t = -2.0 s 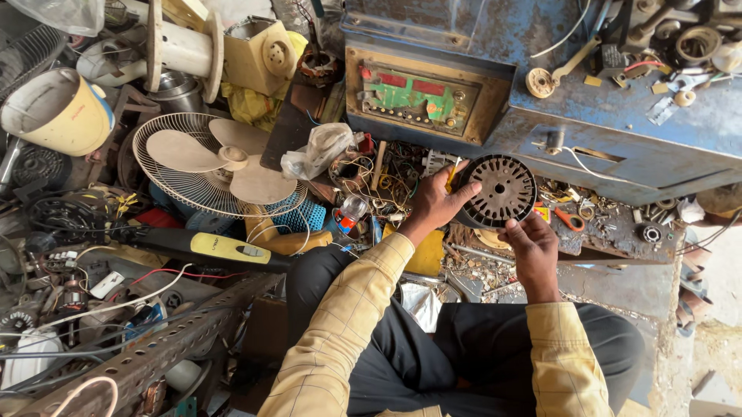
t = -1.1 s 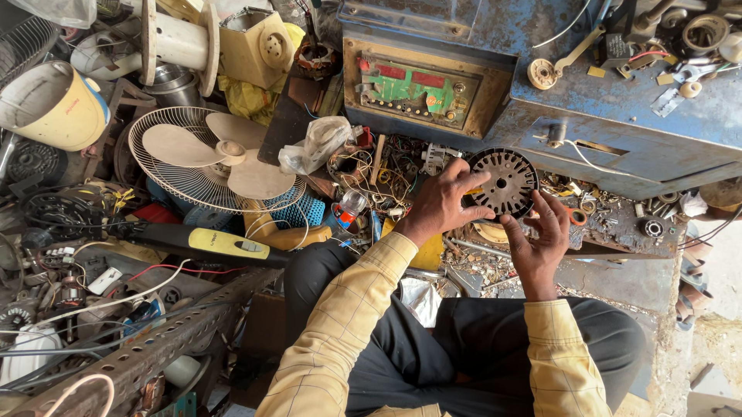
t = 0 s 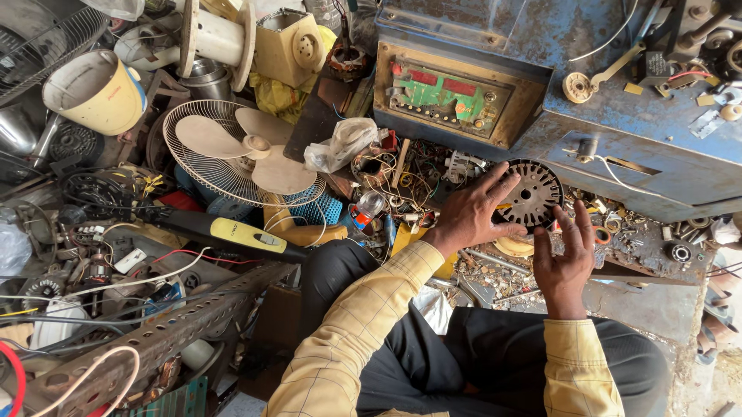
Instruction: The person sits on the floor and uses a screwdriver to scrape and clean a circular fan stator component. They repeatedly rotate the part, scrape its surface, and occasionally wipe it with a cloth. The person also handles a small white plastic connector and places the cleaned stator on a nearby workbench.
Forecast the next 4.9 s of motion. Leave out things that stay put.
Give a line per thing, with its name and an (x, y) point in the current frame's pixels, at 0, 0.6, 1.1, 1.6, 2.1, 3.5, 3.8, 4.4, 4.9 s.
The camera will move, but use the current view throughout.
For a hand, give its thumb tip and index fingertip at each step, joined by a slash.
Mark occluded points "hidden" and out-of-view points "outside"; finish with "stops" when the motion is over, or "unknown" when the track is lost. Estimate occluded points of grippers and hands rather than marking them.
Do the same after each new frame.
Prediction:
round slotted metal stator: (526, 193) (525, 194) (525, 195) (523, 196) (517, 190) (535, 238) (546, 228) (529, 223) (513, 222)
small yellow screwdriver: (502, 207) (500, 207) (494, 202) (499, 208) (486, 199) (495, 209) (491, 200) (482, 191) (445, 182)
left hand: (523, 234)/(514, 172) (520, 235)/(517, 173) (514, 219)/(509, 165) (519, 239)/(519, 169) (514, 228)/(504, 173) (517, 221)/(511, 224) (513, 218)/(515, 209) (505, 209)/(502, 204) (476, 198)/(479, 196)
right hand: (539, 228)/(558, 208) (530, 229)/(546, 211) (520, 230)/(545, 210) (537, 226)/(556, 205) (525, 228)/(563, 202) (554, 241)/(546, 226) (562, 244)/(559, 221) (536, 241)/(535, 220) (528, 254)/(526, 225)

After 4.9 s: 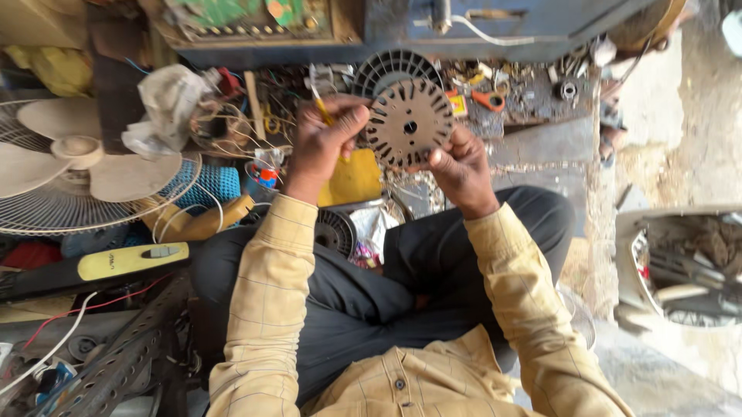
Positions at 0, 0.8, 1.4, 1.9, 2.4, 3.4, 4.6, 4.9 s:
round slotted metal stator: (409, 125) (415, 122) (407, 118) (407, 117) (266, 59) (314, 74) (420, 142) (422, 154)
small yellow screwdriver: (322, 109) (336, 120) (348, 127) (354, 133) (198, 92) (240, 87) (391, 106) (385, 110)
black ribbed plastic spool: (397, 83) (397, 83) (397, 83) (397, 83) (391, 95) (455, 82) stops
left hand: (362, 114)/(365, 110) (377, 118)/(378, 103) (387, 127)/(382, 92) (394, 121)/(387, 101) (238, 62)/(222, 42) (269, 68)/(277, 66) (419, 125)/(416, 113) (413, 126)/(411, 122)
right hand: (433, 155)/(422, 123) (437, 145)/(439, 120) (425, 136)/(429, 112) (431, 133)/(449, 102) (412, 125)/(402, 134) (461, 130)/(427, 160) (432, 152)/(423, 129) (439, 143)/(432, 133)

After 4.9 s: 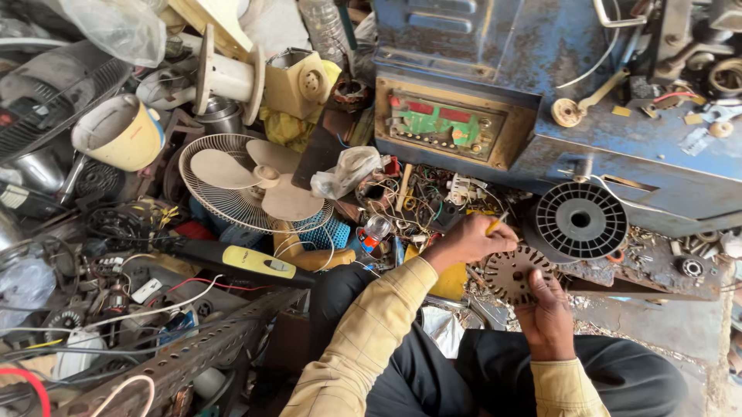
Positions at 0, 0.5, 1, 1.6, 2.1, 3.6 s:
small yellow screwdriver: (495, 225) (499, 239) (496, 242) (492, 247) (488, 248) (486, 285)
left hand: (517, 247)/(515, 243) (515, 254)/(509, 252) (516, 250)/(515, 251) (494, 254)/(504, 237) (514, 270)/(490, 258) (485, 278)/(479, 273)
right hand: (537, 272)/(532, 260) (515, 281)/(521, 263) (528, 281)/(528, 256) (549, 284)/(545, 263) (546, 283)/(528, 266) (696, 242)/(687, 258)

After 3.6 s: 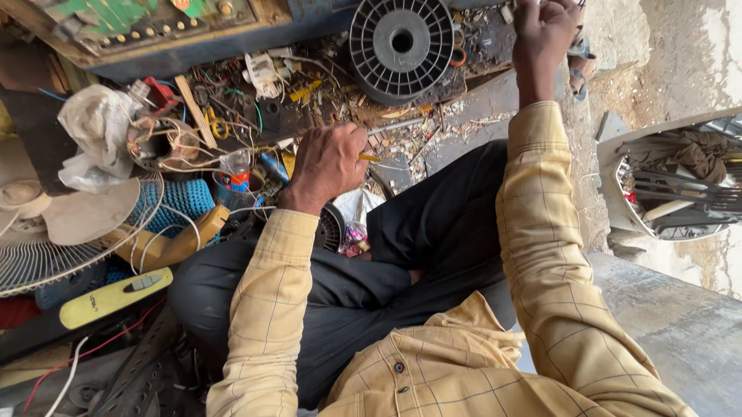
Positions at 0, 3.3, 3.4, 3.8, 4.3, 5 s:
small yellow screwdriver: (369, 158) (373, 159) (373, 158) (373, 159) (374, 158) (340, 129)
small round metal bearing: (501, 41) (501, 41) (501, 41) (501, 41) (485, 20) hidden

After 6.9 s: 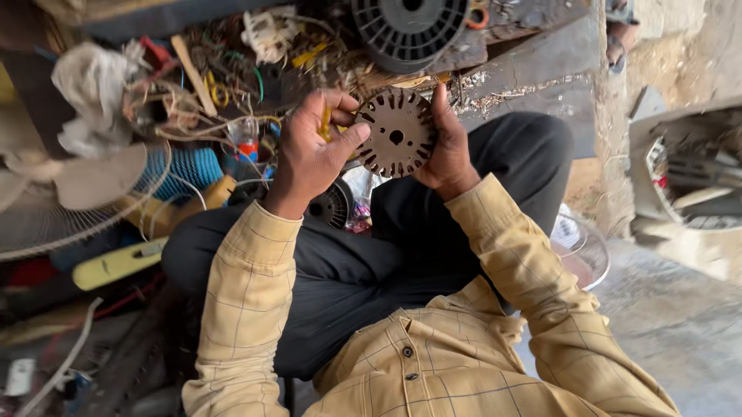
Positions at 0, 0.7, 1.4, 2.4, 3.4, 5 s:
round slotted metal stator: (395, 134) (380, 133) (373, 119) (399, 126) (423, 99) (419, 112)
small yellow screwdriver: (326, 118) (338, 119) (319, 116) (372, 105) (202, 70) (111, 103)
crumpled whitish plastic bag: (93, 95) (93, 95) (93, 95) (93, 95) (93, 95) (147, 99)
motor part with loose wires: (160, 114) (160, 114) (160, 114) hidden (176, 121) hidden
left hand: (364, 126)/(351, 111) (374, 133)/(359, 122) (355, 109)/(349, 116) (402, 120)/(395, 110) (186, 85)/(202, 96) (113, 113)/(107, 109)
right hand: (443, 86)/(383, 90) (386, 143)/(384, 115) (390, 142)/(386, 119) (422, 116)/(416, 89) (434, 86)/(427, 61) (436, 104)/(431, 79)

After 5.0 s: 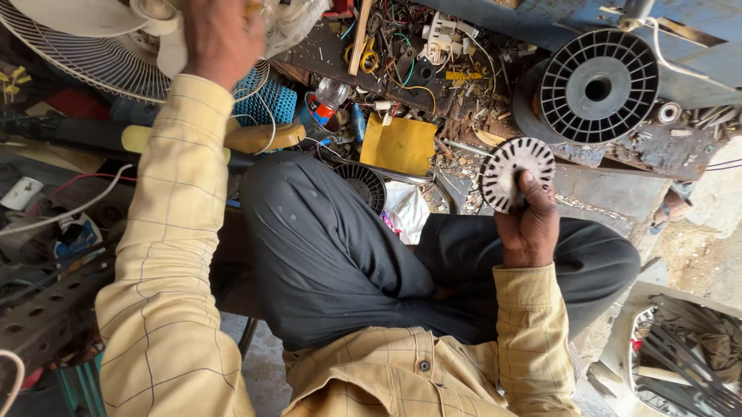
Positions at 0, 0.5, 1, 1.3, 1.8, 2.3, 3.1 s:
round slotted metal stator: (518, 175) (602, 122) (613, 74) (612, 90) stops
small yellow screwdriver: (252, 7) (308, 38) (376, 75) (423, 101) (417, 91) (437, 118) (372, 31)
crumpled whitish plastic bag: (290, 23) (323, 32) (370, 45) (465, 89) (458, 97) (471, 121) (453, 80)
right hand: (524, 175)/(530, 153) (600, 136)/(612, 126) (630, 78)/(665, 68) (434, 161)/(440, 125) (419, 155)/(433, 114) (427, 155)/(434, 140) (475, 114)/(463, 108)

